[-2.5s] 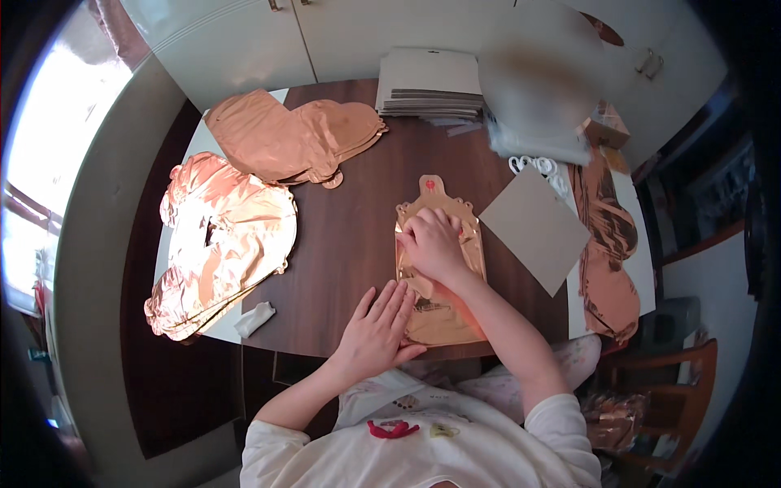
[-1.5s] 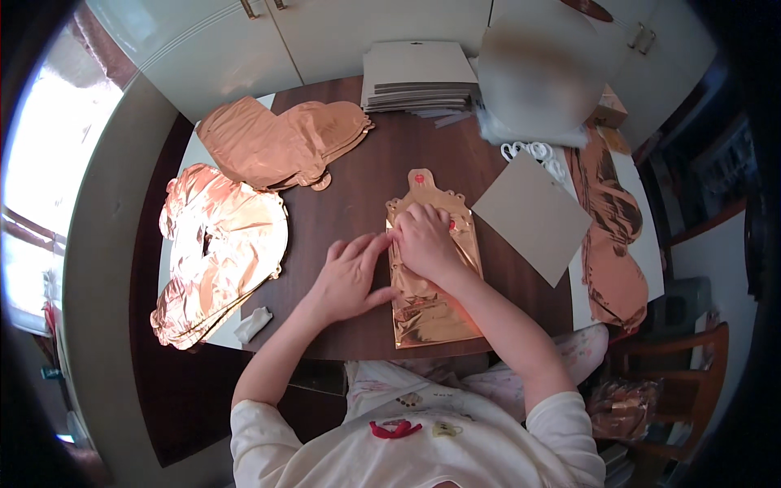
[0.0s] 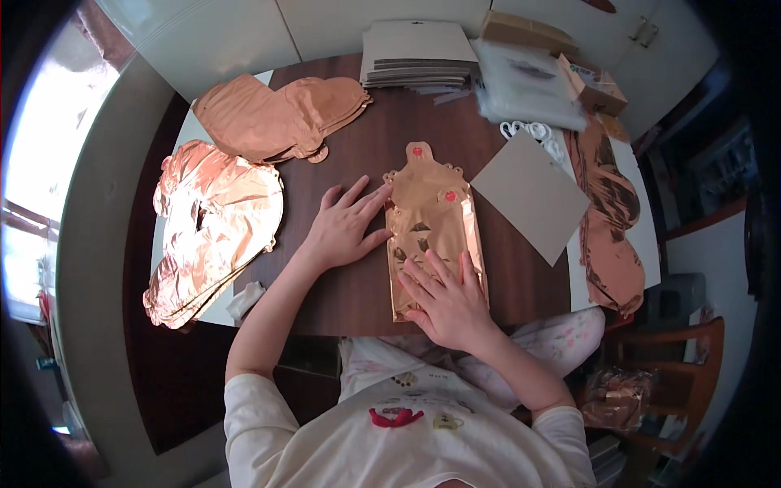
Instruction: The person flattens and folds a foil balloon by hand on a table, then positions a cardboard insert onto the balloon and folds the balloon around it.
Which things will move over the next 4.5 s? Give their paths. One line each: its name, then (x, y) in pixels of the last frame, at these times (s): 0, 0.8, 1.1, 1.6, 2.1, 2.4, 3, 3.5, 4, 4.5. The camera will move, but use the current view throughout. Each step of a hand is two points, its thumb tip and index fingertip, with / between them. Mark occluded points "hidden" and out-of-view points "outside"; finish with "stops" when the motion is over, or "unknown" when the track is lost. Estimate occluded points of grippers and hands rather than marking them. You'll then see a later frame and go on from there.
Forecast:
left hand: (387, 232)/(386, 186) (375, 301)/(384, 279) (373, 330)/(390, 309) (374, 339)/(395, 315) (379, 359)/(393, 331) (404, 362)/(410, 327) (401, 358)/(400, 323) (414, 353)/(403, 301) (410, 352)/(401, 300) (411, 350)/(397, 298)

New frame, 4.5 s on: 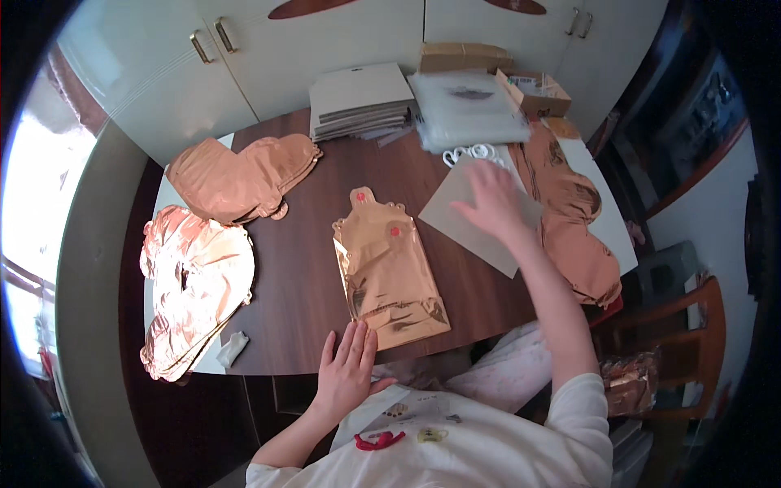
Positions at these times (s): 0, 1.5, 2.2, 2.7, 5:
folded rose-gold foil balloon: (387, 271) (379, 259) (375, 243) (377, 240) (377, 247)
grey cardboard insert: (481, 220) (388, 334) (392, 307) hidden (394, 315)
left hand: (392, 378)/(370, 332) (410, 353)/(398, 316) (419, 321)/(405, 281) unknown
right hand: (453, 205)/(466, 171) (399, 246)/(395, 225) (404, 244)/(398, 222) (387, 223)/(395, 197) (399, 246)/(398, 225)

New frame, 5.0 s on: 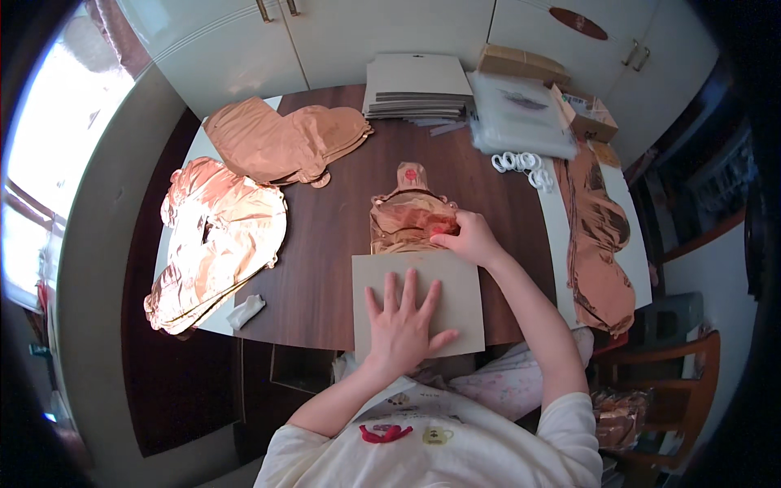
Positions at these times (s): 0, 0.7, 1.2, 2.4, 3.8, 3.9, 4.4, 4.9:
folded rose-gold foil balloon: (412, 234) (413, 276) (413, 280) (429, 263) (420, 301) stops
grey cardboard insert: (419, 305) (421, 305) (418, 310) (420, 316) (420, 324) stops
left hand: (454, 331)/(435, 281) (456, 326)/(440, 282) (421, 328)/(409, 297) (384, 277)/(389, 265) (380, 296)/(392, 280) (379, 297)/(392, 281) (377, 300)/(390, 285) (388, 315)/(393, 289)
right hand: (434, 237)/(437, 216) (445, 278)/(441, 269) (441, 286)/(438, 276) (452, 268)/(450, 259) (450, 291)/(443, 284) (450, 293)/(443, 284) (450, 300)/(445, 295) (450, 299)/(445, 296)

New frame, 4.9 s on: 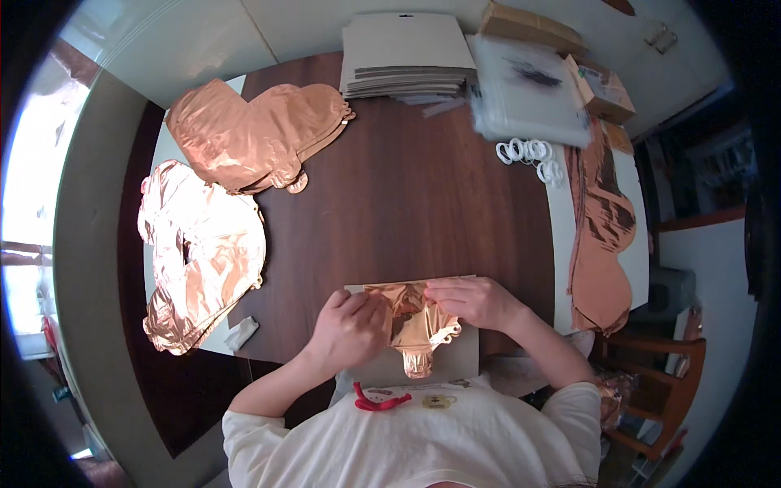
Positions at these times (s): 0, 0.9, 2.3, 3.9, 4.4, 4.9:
left hand: (383, 326)/(386, 299) (435, 336)/(414, 282) (431, 333)/(419, 276) (412, 315)/(430, 273) (425, 284)/(452, 256) (429, 296)/(456, 268)
right hand: (446, 306)/(441, 303) (440, 296)/(432, 278) (433, 318)/(426, 292) (428, 324)/(450, 278) (432, 321)/(452, 276) (420, 384)/(419, 340)

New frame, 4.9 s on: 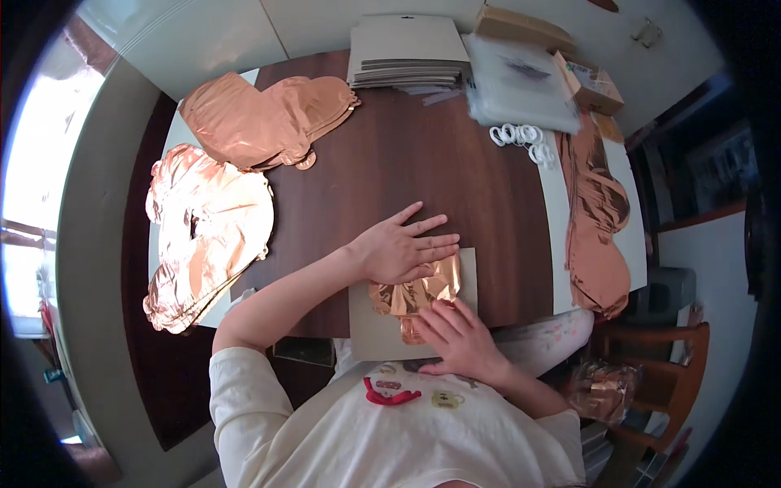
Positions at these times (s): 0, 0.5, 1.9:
folded rose-gold foil balloon: (415, 290) (429, 291) (432, 262)
left hand: (429, 272)/(455, 245) (426, 303)/(454, 270) (420, 302)/(452, 263)
right hand: (421, 365)/(420, 316) (415, 361)/(417, 319) (354, 335)/(352, 306)

